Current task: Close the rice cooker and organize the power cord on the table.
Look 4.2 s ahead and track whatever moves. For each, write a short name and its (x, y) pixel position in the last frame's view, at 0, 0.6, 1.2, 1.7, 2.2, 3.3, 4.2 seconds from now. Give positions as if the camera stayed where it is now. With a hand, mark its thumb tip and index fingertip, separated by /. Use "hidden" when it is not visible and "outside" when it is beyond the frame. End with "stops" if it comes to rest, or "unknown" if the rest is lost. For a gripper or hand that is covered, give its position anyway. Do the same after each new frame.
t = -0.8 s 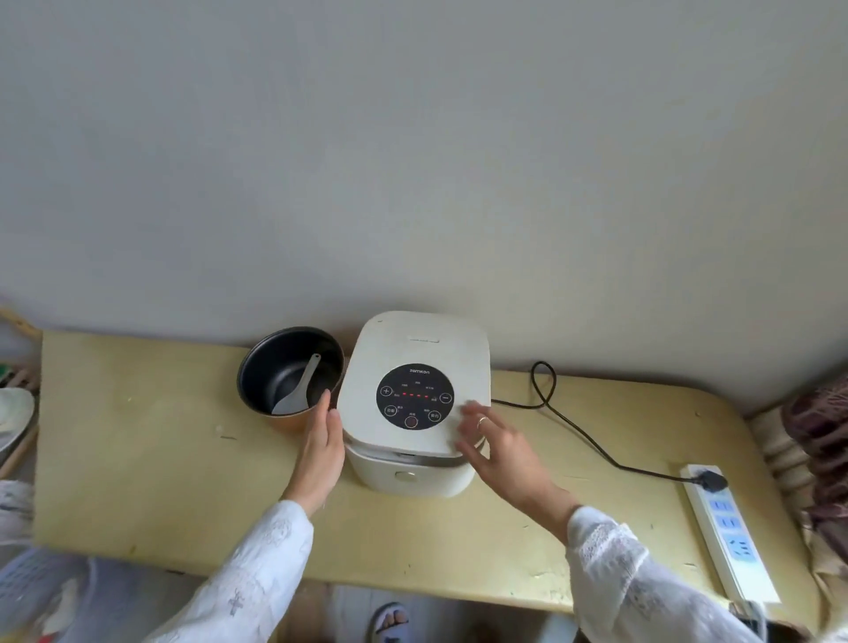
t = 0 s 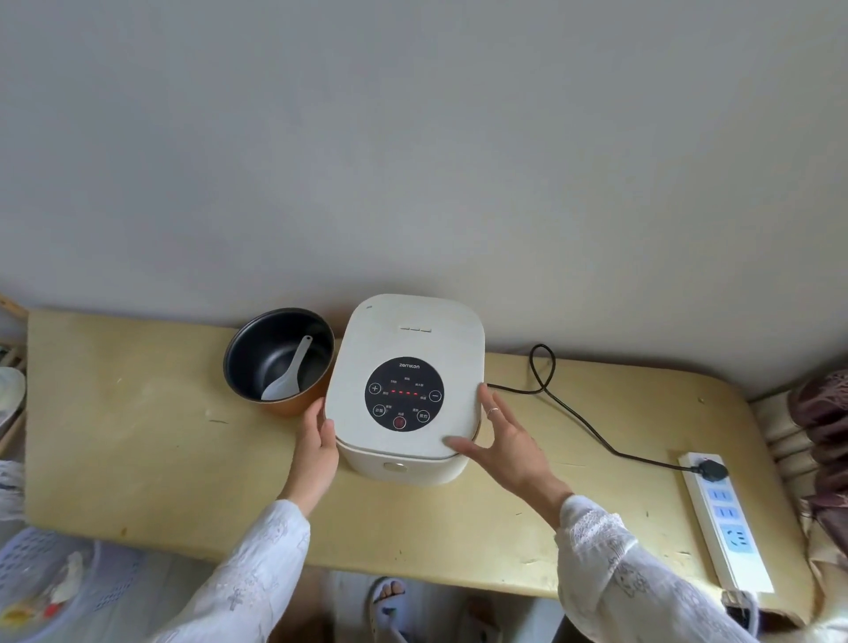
black power cord: (553, 395) (559, 387) (565, 357) (627, 317) (610, 329) (629, 350) (634, 351)
left hand: (328, 418)/(325, 393) (538, 379)/(553, 364) (554, 342)/(540, 357) (554, 362)/(557, 377) (524, 347)/(532, 343) (568, 341)/(589, 340) (546, 376)/(537, 350)
right hand: (446, 437)/(478, 381) (570, 399)/(562, 397) (578, 394)/(572, 401) (655, 343)/(661, 340) (669, 344)/(662, 342) (680, 346)/(670, 345) (661, 419)/(671, 402)

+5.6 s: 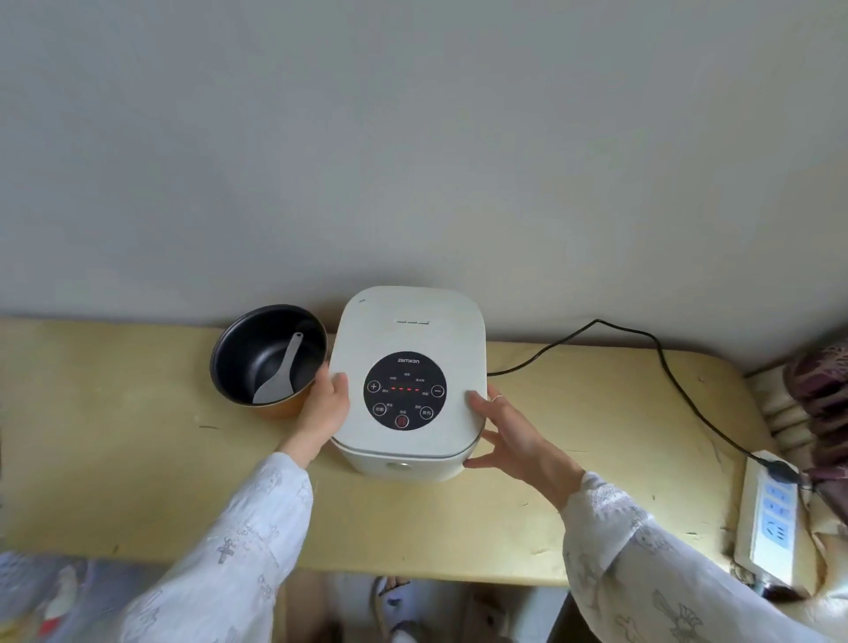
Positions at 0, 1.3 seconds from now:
white rice cooker: (408, 381) (394, 349)
left hand: (342, 374)/(334, 355) (347, 366)/(324, 339)
right hand: (464, 395)/(464, 378) (427, 394)/(465, 350)

